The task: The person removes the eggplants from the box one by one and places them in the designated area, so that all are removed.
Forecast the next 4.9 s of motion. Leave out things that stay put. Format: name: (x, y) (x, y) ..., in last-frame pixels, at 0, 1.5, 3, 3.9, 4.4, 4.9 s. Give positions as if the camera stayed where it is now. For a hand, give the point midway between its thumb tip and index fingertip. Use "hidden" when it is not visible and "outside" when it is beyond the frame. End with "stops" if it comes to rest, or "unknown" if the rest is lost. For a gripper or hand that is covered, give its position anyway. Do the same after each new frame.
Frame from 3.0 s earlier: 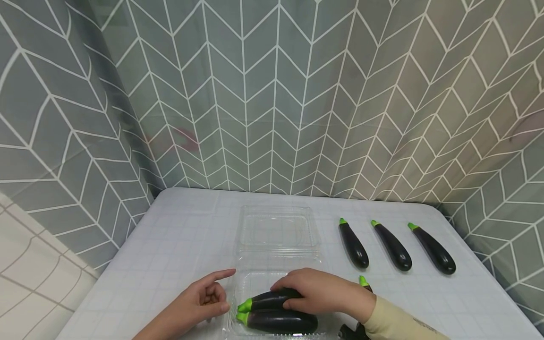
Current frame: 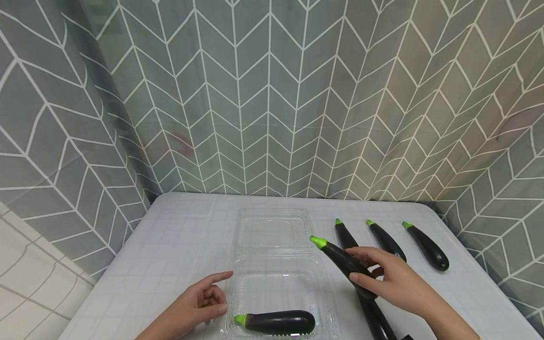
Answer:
dark purple eggplant with green stem: (346, 265) (406, 281) (427, 305) (431, 311) stops
right hand: (348, 265) (406, 279) (428, 306) (432, 313) (432, 313) (443, 301)

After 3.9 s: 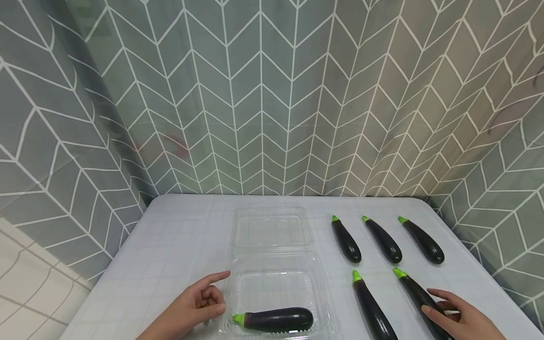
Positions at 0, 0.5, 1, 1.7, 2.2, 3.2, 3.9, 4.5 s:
right hand: (428, 306) (428, 306) (438, 294) (400, 263) (371, 256) (320, 265) (294, 280) (276, 297)

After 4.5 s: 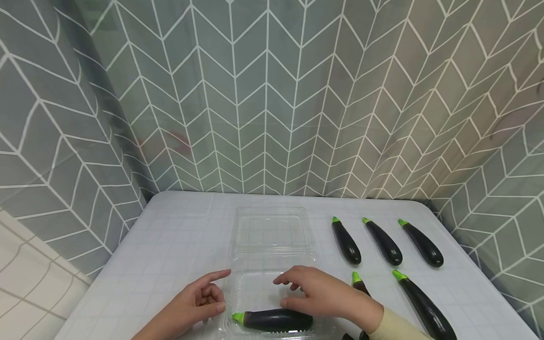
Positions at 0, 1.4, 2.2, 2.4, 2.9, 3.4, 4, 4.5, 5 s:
dark purple eggplant with green stem: (274, 320) (275, 306) (298, 282) (307, 276) (327, 272) (346, 271) (370, 270) (390, 269) (408, 271)
right hand: (277, 297) (272, 309) (295, 280) (305, 276) (326, 270) (346, 266) (372, 265) (391, 263) (411, 266)

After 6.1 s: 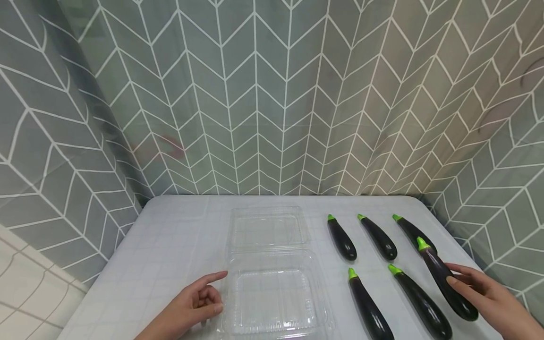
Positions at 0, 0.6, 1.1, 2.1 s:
dark purple eggplant with green stem: (445, 280) (453, 293) stops
right hand: (449, 273) (454, 286) stops

